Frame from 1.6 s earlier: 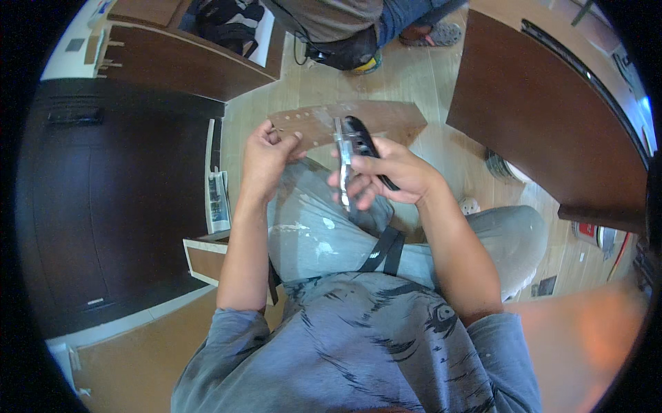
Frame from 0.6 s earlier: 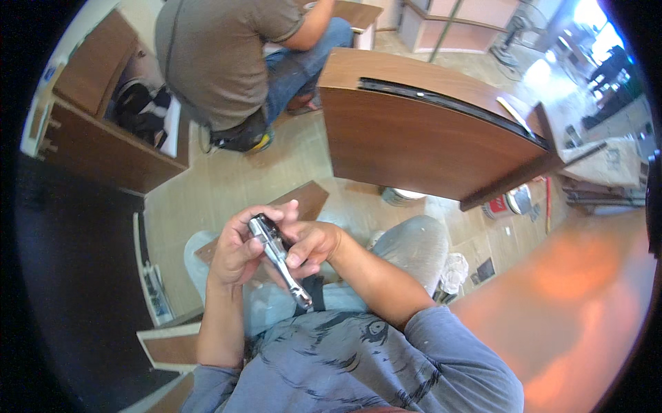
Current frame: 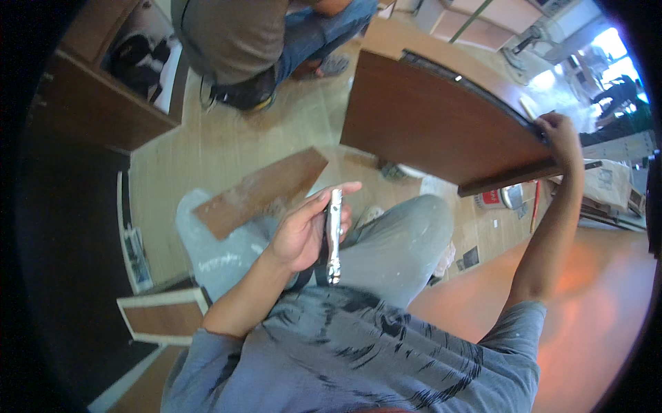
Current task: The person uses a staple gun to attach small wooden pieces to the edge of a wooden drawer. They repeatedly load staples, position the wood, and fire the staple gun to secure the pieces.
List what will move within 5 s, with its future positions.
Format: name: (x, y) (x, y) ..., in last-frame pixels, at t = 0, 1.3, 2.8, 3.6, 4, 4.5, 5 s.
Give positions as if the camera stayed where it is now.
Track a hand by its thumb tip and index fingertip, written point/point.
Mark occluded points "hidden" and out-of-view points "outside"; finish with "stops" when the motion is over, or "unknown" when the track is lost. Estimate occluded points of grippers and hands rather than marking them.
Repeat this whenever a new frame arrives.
black and chrome hand punch pliers: (334, 232) (332, 268) (335, 266) (337, 264) (338, 263) (335, 253) (313, 245)
small blade with tape-wrapped handle: (530, 114) (368, 231) (366, 234) (372, 232) (367, 245) (379, 233) (350, 245)
left hand: (323, 193)/(352, 188) (326, 254)/(340, 242) (328, 254)/(340, 240) (328, 252)/(339, 237) (332, 253)/(339, 237) (342, 248)/(339, 230) (326, 253)/(327, 229)
right hand: (539, 119)/(541, 120) (350, 249)/(350, 241) (350, 251)/(351, 242) (358, 247)/(358, 239) (354, 251)/(352, 246) (365, 231)/(338, 226) (345, 238)/(313, 233)

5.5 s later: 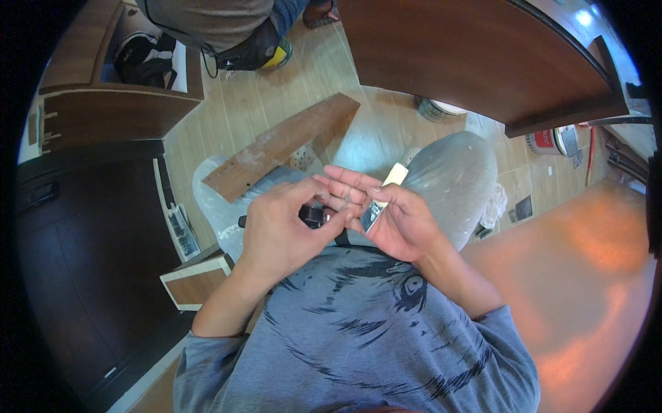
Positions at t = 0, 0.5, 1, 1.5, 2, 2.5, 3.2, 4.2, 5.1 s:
black and chrome hand punch pliers: (311, 217) (256, 199) (240, 185) (276, 163) (302, 8) outside outside stops
small blade with tape-wrapped handle: (385, 194) (386, 201) (393, 185) (440, 124) outside outside outside stops
left hand: (338, 214)/(327, 201) (342, 216)/(345, 207) (331, 221)/(330, 215) (322, 157)/(307, 151) outside outside stops
right hand: (375, 187)/(329, 173) (375, 200)/(329, 179) (350, 210)/(336, 205) (380, 139)/(377, 139) outside outside outside outside outside

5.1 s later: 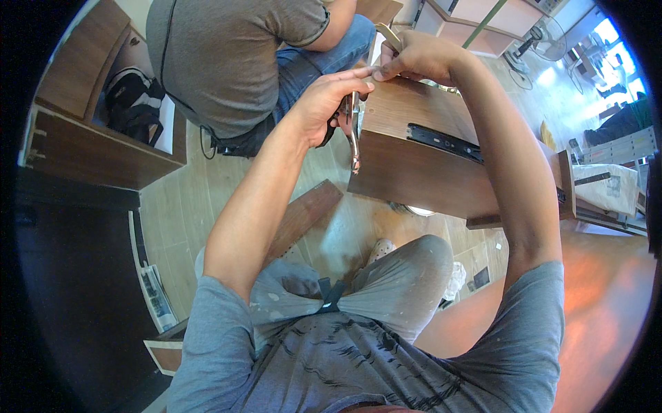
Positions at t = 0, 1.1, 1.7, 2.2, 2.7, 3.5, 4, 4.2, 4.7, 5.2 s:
black and chrome hand punch pliers: (351, 126) (285, 129) (294, 274) (291, 254) (291, 274) (281, 270) (282, 271) (282, 273) (281, 272) (282, 278)
brown wood veneer strip with holes: (300, 217) (300, 217) (300, 217) (300, 217) (275, 230) (276, 232) (277, 238) stops
small blade with tape-wrapped handle: (390, 38) (495, 130) stops
left hand: (370, 85)/(379, 73) (300, 66)/(308, 75) (289, 251)/(301, 240) (260, 259)/(242, 246) (244, 266)/(237, 268) (257, 268)/(250, 256) (260, 272)/(252, 261) stops
right hand: (379, 81)/(391, 72) (505, 132)/(504, 113) (309, 292)/(284, 278) (290, 284)/(282, 258) (301, 289)/(284, 280) (282, 285)/(272, 279) (274, 296)/(282, 291) (274, 296)/(285, 293) (273, 296)/(288, 292) (278, 290)/(277, 291)

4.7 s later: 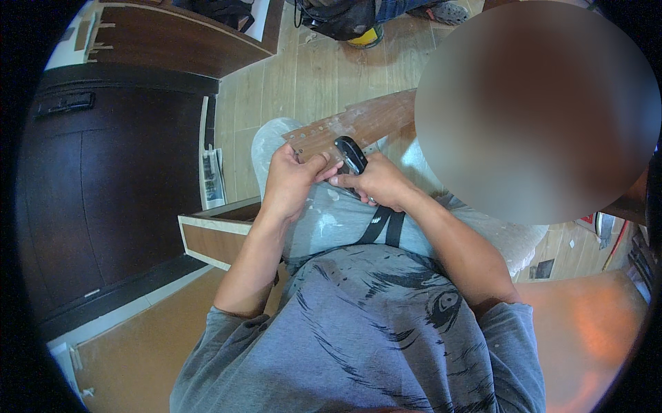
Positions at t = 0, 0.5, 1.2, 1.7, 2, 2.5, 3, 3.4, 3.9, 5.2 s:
black and chrome hand punch pliers: (352, 159) (351, 165) (368, 176) (412, 182) (429, 196) (372, 196) (369, 209) (372, 215) (384, 218) (400, 223)
small blade with tape-wrapped handle: hidden hidden hidden hidden hidden hidden (621, 83) (623, 85) (556, 153) (434, 200)
left hand: (326, 154)/(323, 143) (323, 150)/(321, 139) (301, 144)/(299, 135) (302, 170)/(284, 145) (403, 194)/(424, 136) (355, 170)/(400, 139) (353, 181)/(397, 149) (355, 188)/(399, 156) (368, 199)/(396, 168) (395, 204)/(409, 182)
right hand: (333, 183)/(352, 186) (342, 176)/(340, 181) (368, 190)/(352, 182) (441, 182)/(388, 213) (462, 191)/(416, 232) (626, 129)/(618, 119) unknown

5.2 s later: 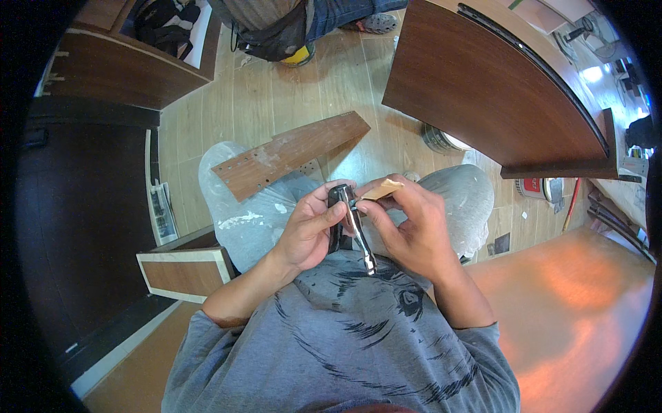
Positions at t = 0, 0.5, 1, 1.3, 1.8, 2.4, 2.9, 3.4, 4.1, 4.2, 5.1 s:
black and chrome hand punch pliers: (350, 221) (349, 222) (352, 222) (351, 223) (353, 224) (352, 227) (352, 228) (334, 198) (331, 196) (322, 191) (305, 225)
small blade with tape-wrapped handle: (378, 192) (379, 189) (388, 189) (398, 183) (392, 196) (388, 206) (391, 206) (388, 195) (361, 203) (361, 204) (377, 218)
left hand: (342, 203)/(352, 183) (342, 204)/(354, 185) (344, 203)/(355, 183) (343, 205)/(357, 185) (348, 209)/(357, 188) (350, 211)/(359, 192) (349, 211)/(359, 193) (350, 210)/(351, 179) (340, 200)/(344, 171) (335, 198)/(339, 172) (304, 200)/(312, 173)
right hand: (365, 205)/(368, 193) (367, 205)/(370, 193) (369, 207)/(372, 193) (374, 204)/(376, 189) (376, 214)/(374, 206) (374, 219)/(373, 211) (374, 218)/(374, 210) (381, 173)/(351, 175) (365, 181)/(337, 183) (365, 182)/(335, 184) (352, 216)/(349, 205)

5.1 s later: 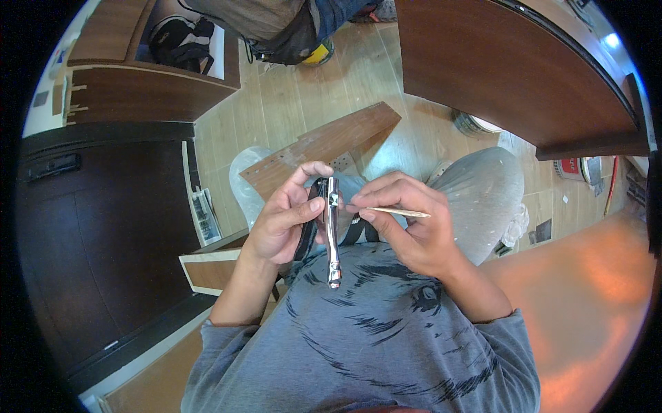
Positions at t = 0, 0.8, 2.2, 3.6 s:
black and chrome hand punch pliers: (325, 222) (335, 234) (342, 205) (326, 186)
small blade with tape-wrapped handle: (393, 212) (376, 200) (400, 173) (355, 167)
left hand: (320, 198)/(329, 171) (339, 219)/(345, 196) (351, 203)/(349, 176) (349, 156)/(346, 158)
right hand: (367, 211)/(363, 201) (366, 215)/(363, 209) (396, 173)/(359, 168) unknown

